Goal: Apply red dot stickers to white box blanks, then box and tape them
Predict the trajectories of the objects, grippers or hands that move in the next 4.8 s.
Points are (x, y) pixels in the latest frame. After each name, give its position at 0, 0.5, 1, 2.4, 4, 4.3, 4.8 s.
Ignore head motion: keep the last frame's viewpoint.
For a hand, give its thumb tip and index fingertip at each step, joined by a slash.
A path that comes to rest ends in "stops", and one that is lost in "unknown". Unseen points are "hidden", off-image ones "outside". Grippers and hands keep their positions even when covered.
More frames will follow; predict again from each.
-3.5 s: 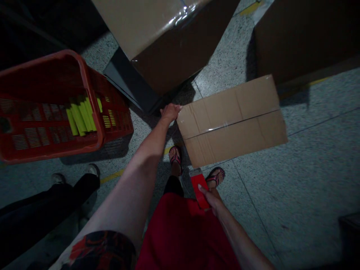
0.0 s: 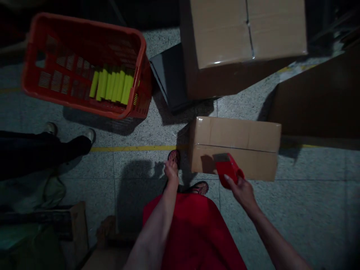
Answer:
red tape dispenser: (227, 170) (221, 144) (218, 146) (225, 142) (250, 153) stops
large cardboard box of white blanks: (322, 101) (322, 101) (322, 101) (322, 101) (307, 123) (294, 135) (293, 125)
left hand: (168, 161)/(175, 156) (192, 174)/(194, 172) (194, 176)/(193, 169) (196, 147)/(189, 146) outside (359, 132)/(336, 133) (340, 135)/(325, 132)
right hand: (227, 176)/(228, 176) (215, 152)/(224, 145) (195, 169)/(191, 167) (223, 154)/(228, 152) outside outside outside

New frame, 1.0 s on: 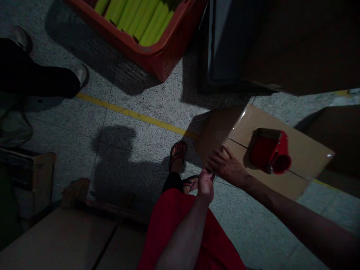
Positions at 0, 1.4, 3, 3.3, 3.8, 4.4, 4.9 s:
red tape dispenser: (270, 151) (267, 149) (289, 173) stops
large cardboard box of white blanks: (337, 143) (337, 143) (320, 157) (299, 164) (302, 154) (309, 151) (302, 145)
left hand: (212, 175)/(212, 166) (226, 141)/(214, 136) outside outside outside outside outside
right hand: (214, 167)/(209, 162) (261, 162)/(265, 162) outside outside outside outside outside

